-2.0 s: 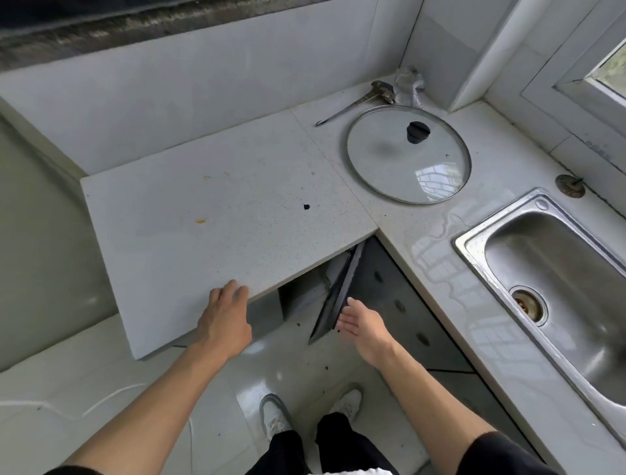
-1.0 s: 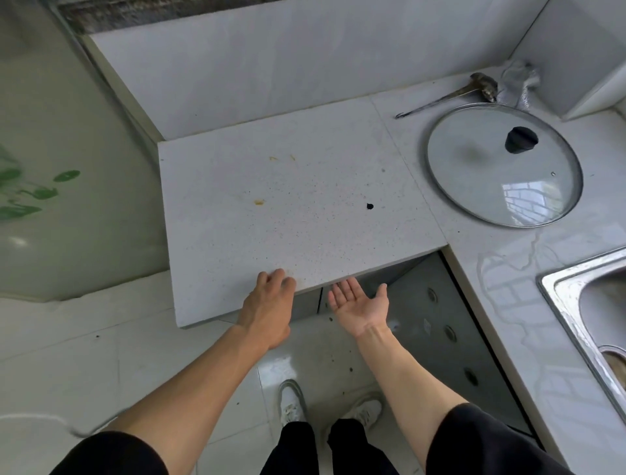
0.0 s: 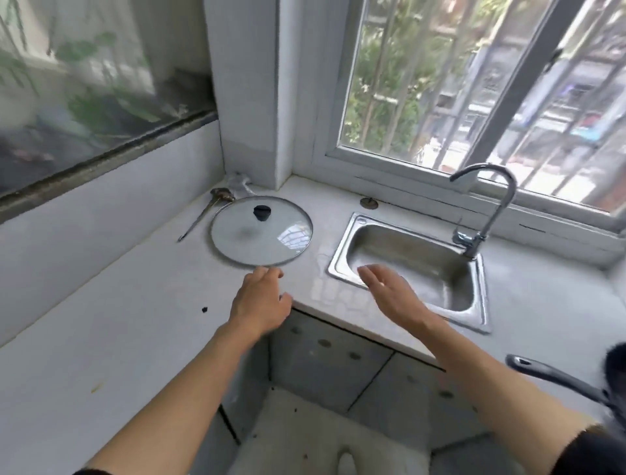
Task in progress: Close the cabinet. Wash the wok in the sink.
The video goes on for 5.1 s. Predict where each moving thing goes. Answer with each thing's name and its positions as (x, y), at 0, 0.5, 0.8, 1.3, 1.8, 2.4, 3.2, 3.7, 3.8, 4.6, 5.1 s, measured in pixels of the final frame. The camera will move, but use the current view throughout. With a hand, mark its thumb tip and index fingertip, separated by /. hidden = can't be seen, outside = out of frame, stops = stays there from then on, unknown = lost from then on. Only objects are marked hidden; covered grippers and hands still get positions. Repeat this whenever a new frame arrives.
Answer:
black wok with long handle: (617, 380) (617, 380) (617, 380) (617, 380) (617, 380) (617, 380) (594, 274) (472, 217) (468, 213) (438, 212) (420, 207)
left hand: (287, 289)/(280, 269) (456, 325)/(450, 304) (591, 394)/(579, 369) outside (605, 398)/(610, 392) (593, 384)/(597, 382) (433, 276)/(439, 277) (363, 247)/(369, 241) (360, 239)/(365, 236) (345, 237)/(353, 233) (342, 245)/(344, 241)
right hand: (360, 267)/(357, 278) (597, 373)/(603, 353) outside outside outside outside (552, 374)/(571, 364) (458, 297)/(475, 293) (453, 293)/(467, 286) (425, 302)/(430, 286) (410, 279)/(423, 281)

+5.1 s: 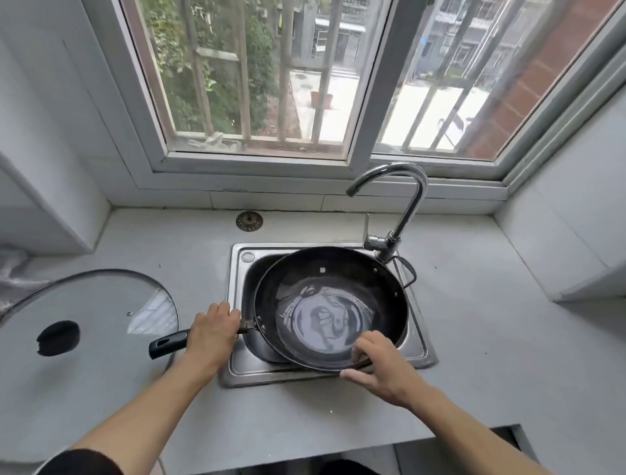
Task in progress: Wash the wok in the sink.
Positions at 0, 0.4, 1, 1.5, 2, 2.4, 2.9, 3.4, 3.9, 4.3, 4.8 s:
chrome faucet lever: (368, 237) (368, 237) (369, 225) (368, 223) (368, 222) (365, 221) (365, 218) (367, 214) (377, 213) stops
left hand: (229, 333)/(230, 324) (227, 337)/(230, 328) (230, 333)/(236, 322) (241, 327)/(242, 317) (243, 327)/(244, 317) (234, 344)/(238, 331) (233, 357)/(239, 335) (234, 351)/(237, 334) (241, 326)/(247, 312) (241, 324)/(250, 312) (251, 326)/(249, 316)
right hand: (341, 373)/(357, 363) (348, 317)/(352, 310) (364, 249)/(363, 226) (362, 244)/(361, 234) (370, 245)/(361, 236) (370, 247)/(360, 238) (369, 246)/(359, 239) (370, 245)/(359, 238) (381, 258)/(365, 242) (410, 296)/(376, 257) (405, 292)/(370, 262)

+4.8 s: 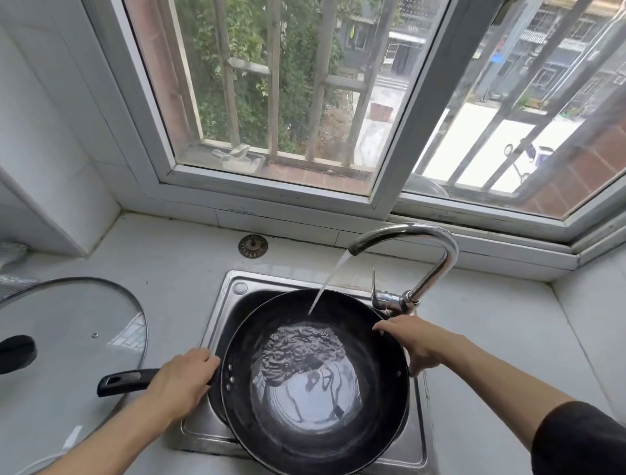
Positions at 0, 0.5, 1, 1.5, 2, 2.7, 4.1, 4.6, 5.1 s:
black wok with long handle: (314, 382) (316, 367) (349, 363) (359, 364) (369, 369) (374, 351) (338, 301) (312, 288) (283, 277)
left hand: (214, 380)/(216, 367) (191, 376)/(205, 357) (247, 329)/(256, 322) (262, 322)/(269, 315) (266, 320)/(273, 317) (259, 315)/(272, 309) (230, 293)/(236, 279) (204, 281)/(210, 263) (170, 269)/(178, 252)
right hand: (410, 377)/(374, 327) (418, 374)/(391, 319) (461, 380)/(432, 319) (480, 394)/(453, 329) (497, 409)/(468, 340) (483, 431)/(471, 358) (425, 363)/(419, 317) (393, 342)/(392, 303) (362, 327)/(364, 292)

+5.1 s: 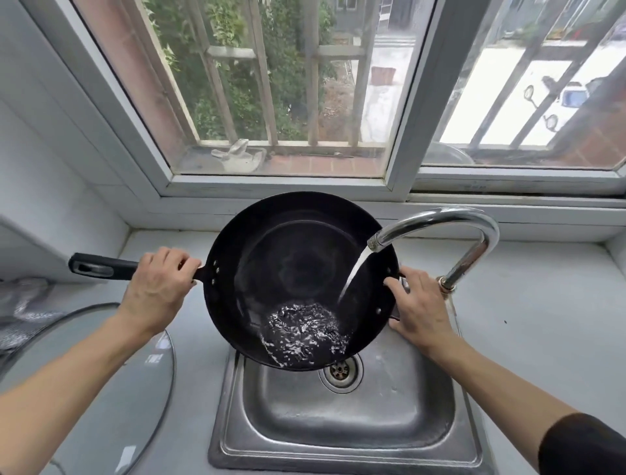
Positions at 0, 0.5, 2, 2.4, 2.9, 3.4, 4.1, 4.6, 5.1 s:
black wok with long handle: (301, 281) (282, 292) (258, 329) (286, 357) (327, 376) (352, 373) (369, 356) (377, 362) (347, 391)
left hand: (183, 289)/(187, 270) (157, 298)/(161, 280) (113, 282)/(131, 270) (150, 325)/(156, 305) (214, 334)/(216, 321) (247, 343)/(247, 333) (245, 341)/(254, 333) (254, 355)/(261, 342) (224, 375)/(229, 362)
right hand: (393, 322)/(391, 285) (369, 330)/(370, 289) (349, 365)/(343, 317) (383, 388)/(369, 338) (443, 403)/(419, 344) (483, 391)/(452, 330) (500, 384)/(472, 316) (508, 402)/(488, 336) (469, 418)/(446, 354)

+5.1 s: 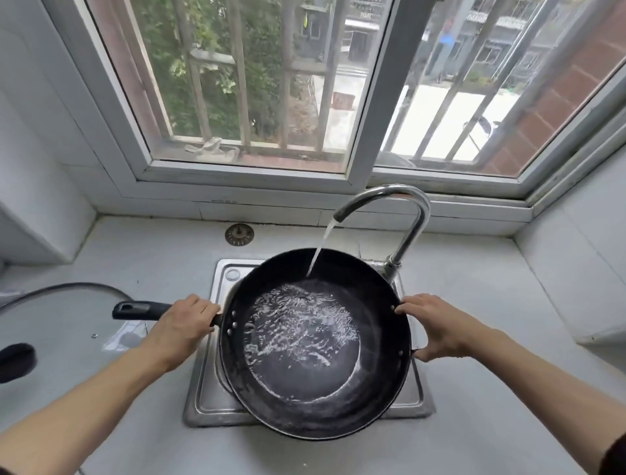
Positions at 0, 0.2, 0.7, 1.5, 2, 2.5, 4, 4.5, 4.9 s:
black wok with long handle: (315, 344) (308, 361) (303, 368) (301, 366) (301, 366) (306, 328) (306, 308) (311, 305) (312, 303)
left hand: (202, 339)/(207, 325) (196, 354)/(200, 340) (205, 347)/(206, 341) (192, 349)/(205, 345) (191, 347)/(195, 345) (191, 339)/(200, 321) (211, 317)/(206, 305) (220, 304)/(210, 298) (223, 302)/(213, 298)
right hand: (411, 356)/(395, 310) (399, 368)/(380, 326) (393, 374)/(371, 335) (388, 354)/(373, 340) (388, 360)/(388, 335) (395, 331)/(399, 317) (393, 294)/(406, 297) (398, 302)/(408, 300) (399, 302)/(409, 300)

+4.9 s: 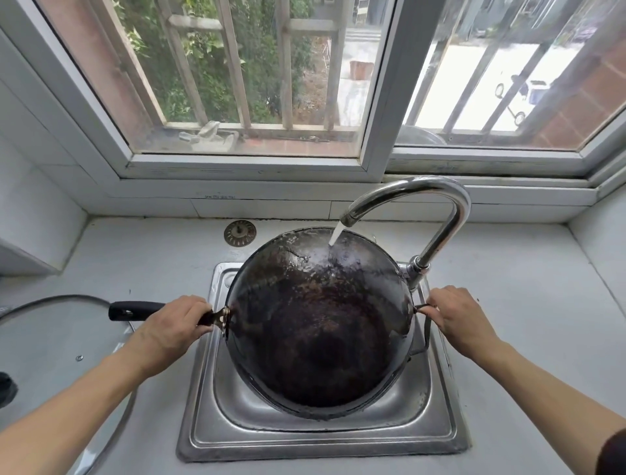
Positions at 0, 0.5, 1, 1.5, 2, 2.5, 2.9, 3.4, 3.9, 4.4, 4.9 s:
black wok with long handle: (320, 319) (339, 321) (346, 316) (297, 315) (270, 315) (290, 315) (298, 363) (303, 358) (303, 368) (304, 367) (304, 342)
left hand: (214, 323)/(205, 314) (231, 312)/(226, 299) (238, 306)/(233, 294) (187, 325)/(177, 318) (154, 341)/(146, 333) (180, 342)/(165, 332) (171, 353)/(156, 357) (178, 357)/(171, 345) (183, 359)/(177, 349) (186, 361)/(185, 349) (184, 351)/(183, 335)
right hand: (426, 314)/(438, 312) (444, 326)/(457, 328) (456, 327)/(469, 328) (401, 295)/(417, 295) (377, 285)/(390, 280) (402, 297)/(411, 288) (435, 312)/(438, 318) (429, 346)/(430, 345) (426, 375)/(422, 351) (408, 369)/(383, 302) (408, 358)/(396, 303)

